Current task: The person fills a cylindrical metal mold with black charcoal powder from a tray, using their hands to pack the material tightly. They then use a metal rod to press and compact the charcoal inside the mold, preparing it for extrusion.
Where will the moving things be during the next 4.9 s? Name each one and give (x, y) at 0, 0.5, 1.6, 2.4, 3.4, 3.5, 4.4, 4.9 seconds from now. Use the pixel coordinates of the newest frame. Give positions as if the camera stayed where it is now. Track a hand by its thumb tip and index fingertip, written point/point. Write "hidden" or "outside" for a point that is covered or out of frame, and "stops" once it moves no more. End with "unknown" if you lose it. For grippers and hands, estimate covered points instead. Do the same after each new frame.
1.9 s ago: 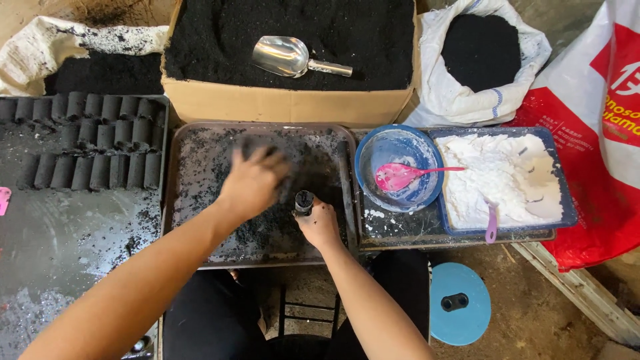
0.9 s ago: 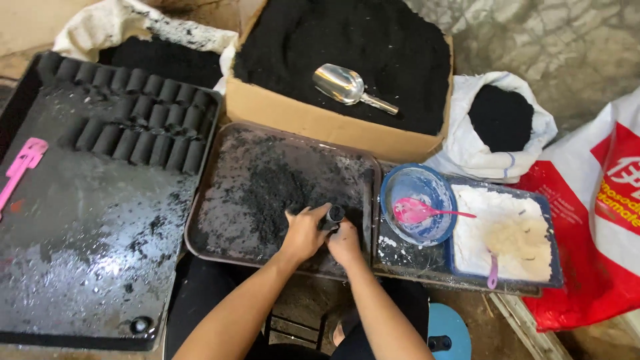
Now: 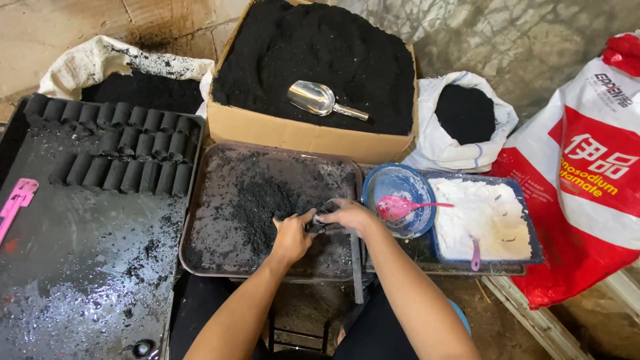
long gray metal rod: (356, 241) (356, 241) (356, 241) (356, 241) (349, 241) (344, 243) (432, 216) (384, 189)
right hand: (318, 219)/(335, 202) (319, 220)/(329, 199) (325, 220)/(325, 201) (321, 217)/(331, 203) (347, 259)/(345, 258) (360, 257)/(335, 250) (424, 183)/(403, 207) (375, 162)/(365, 181)

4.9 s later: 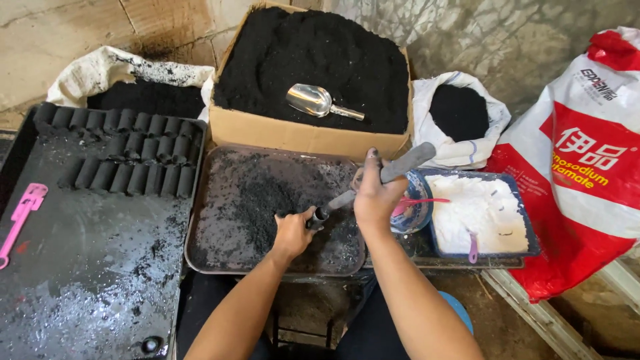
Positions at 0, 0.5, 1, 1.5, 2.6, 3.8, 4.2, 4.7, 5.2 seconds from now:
long gray metal rod: (378, 178) (372, 179) (365, 170) (362, 168) (366, 172) (351, 184) (350, 174) stops
left hand: (311, 231)/(313, 208) (310, 231)/(311, 209) (312, 230)/(313, 208) (312, 230)/(313, 209) (323, 224)/(316, 213) stops
right hand: (369, 154)/(361, 173) (371, 151)/(356, 178) (358, 145)/(349, 167) (351, 149)/(340, 170) (354, 154)/(347, 175) (330, 171)/(331, 197) (330, 162)/(334, 186) stops

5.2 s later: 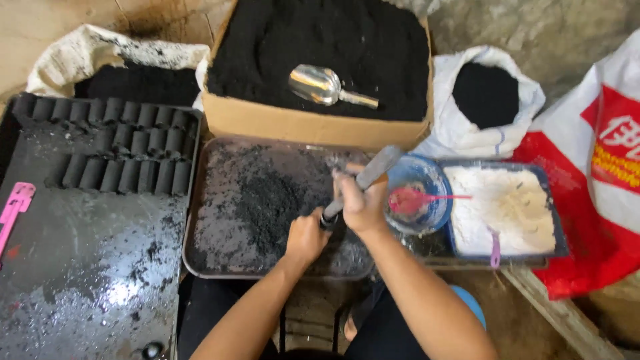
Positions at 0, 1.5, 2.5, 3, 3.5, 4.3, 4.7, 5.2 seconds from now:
long gray metal rod: (360, 185) (355, 174) (343, 181) (361, 190) (368, 189) (366, 188) (366, 203) (363, 197)
right hand: (335, 173)/(339, 200) (329, 169)/(336, 194) (319, 173)/(343, 195) (349, 145)/(350, 176) (370, 153)/(366, 192) (360, 155)/(357, 189) (352, 169)/(350, 208) (356, 157)/(351, 201)

